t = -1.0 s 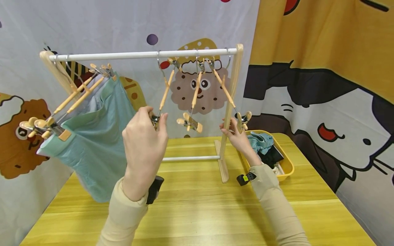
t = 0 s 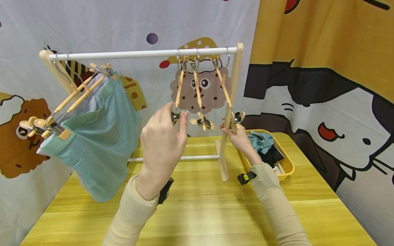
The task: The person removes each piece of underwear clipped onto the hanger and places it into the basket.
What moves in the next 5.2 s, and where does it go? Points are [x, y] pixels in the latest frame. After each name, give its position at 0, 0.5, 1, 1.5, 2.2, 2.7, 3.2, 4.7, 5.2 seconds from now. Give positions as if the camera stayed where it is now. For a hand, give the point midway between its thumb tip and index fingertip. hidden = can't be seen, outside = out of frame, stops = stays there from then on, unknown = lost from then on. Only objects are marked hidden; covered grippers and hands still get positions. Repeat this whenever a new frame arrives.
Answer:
teal underwear: [98, 142] [98, 142] [98, 142] [122, 129] [122, 129] [123, 126] [130, 133] [139, 165] [149, 173]
wooden clip hanger: [86, 94] [86, 94] [86, 94] [93, 86] [92, 87] [92, 86] [100, 95] [122, 129] [137, 138]
left hand: [181, 109] [135, 88] [81, 84] [82, 91] [86, 94] [86, 89] [96, 97] [122, 129] [139, 138]

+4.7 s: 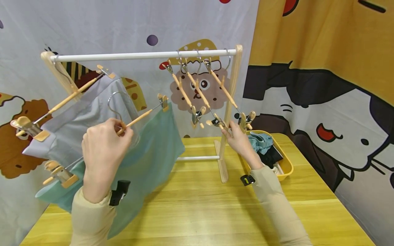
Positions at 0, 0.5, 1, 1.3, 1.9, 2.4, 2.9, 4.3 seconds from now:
teal underwear: [139, 164] [148, 173] [157, 182] [164, 187] [167, 190] [171, 189] [172, 189] [152, 222]
wooden clip hanger: [122, 129] [137, 138] [152, 149] [160, 152] [165, 155] [167, 155] [170, 155] [180, 154]
left hand: [122, 129] [139, 138] [156, 151] [163, 156] [167, 159] [170, 159] [173, 158] [180, 159]
right hand: [224, 128] [226, 129] [217, 133] [214, 135] [218, 142] [221, 141] [223, 140] [202, 147]

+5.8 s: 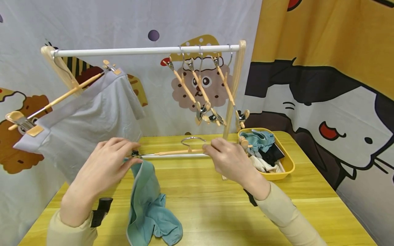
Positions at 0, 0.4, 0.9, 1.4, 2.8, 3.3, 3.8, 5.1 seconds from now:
teal underwear: [150, 210] [152, 211] [151, 210] [154, 212] [154, 212] [152, 216] [152, 214] [246, 148]
wooden clip hanger: [189, 152] [190, 151] [191, 150] [190, 150] [175, 152] [171, 148] [163, 147] [138, 133]
left hand: [141, 156] [139, 151] [139, 150] [140, 149] [158, 155] [154, 152] [146, 151] [122, 141]
right hand: [206, 149] [207, 150] [207, 150] [207, 150] [183, 166] [147, 220] [154, 221] [250, 144]

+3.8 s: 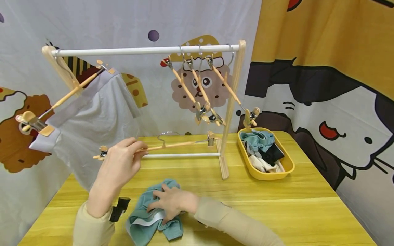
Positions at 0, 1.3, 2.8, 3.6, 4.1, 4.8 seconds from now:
teal underwear: [153, 213] [246, 148] [261, 145] [261, 145] [259, 141] [268, 150]
wooden clip hanger: [163, 146] [139, 132] [128, 90] [144, 78] [151, 84] [145, 84]
left hand: [146, 151] [123, 141] [109, 105] [131, 88] [136, 96] [131, 96]
right hand: [155, 220] [250, 144] [262, 155] [261, 156] [255, 147] [225, 125]

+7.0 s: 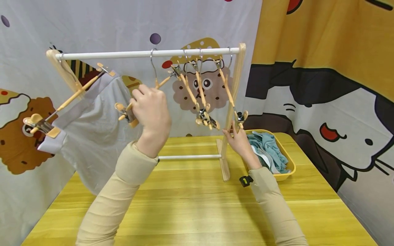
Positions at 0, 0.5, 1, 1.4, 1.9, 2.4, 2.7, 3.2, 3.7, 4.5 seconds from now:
wooden clip hanger: [156, 87] [175, 85] [176, 89] stops
light gray underwear: [95, 131] [95, 131] [95, 131] [95, 131] [95, 131] [115, 129] [115, 129] [110, 129] [116, 133] [139, 164]
wooden clip hanger: [80, 91] [80, 91] [80, 91] [80, 91] [80, 91] [82, 91] [83, 91] [82, 89] [86, 89] [121, 126]
left hand: [149, 93] [175, 91] [187, 107] [157, 105] [86, 81] [73, 92] [71, 93] [73, 91] [80, 88] [121, 122]

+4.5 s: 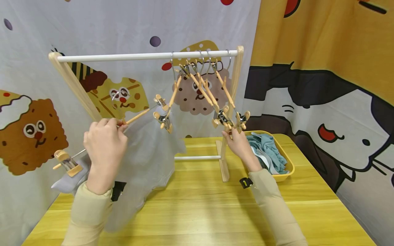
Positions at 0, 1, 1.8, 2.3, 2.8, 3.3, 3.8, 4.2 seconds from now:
light gray underwear: [140, 163] [169, 175] [173, 177] [173, 178] [174, 178] [175, 180] [166, 197] [162, 198]
wooden clip hanger: [122, 126] [162, 146] [168, 149] [168, 150] [169, 151] stops
left hand: [122, 123] [162, 146] [168, 149] [169, 152] [168, 151] [169, 152] stops
right hand: [226, 133] [215, 127] [214, 132] [215, 133] [216, 136] [217, 136] [219, 137] [216, 134]

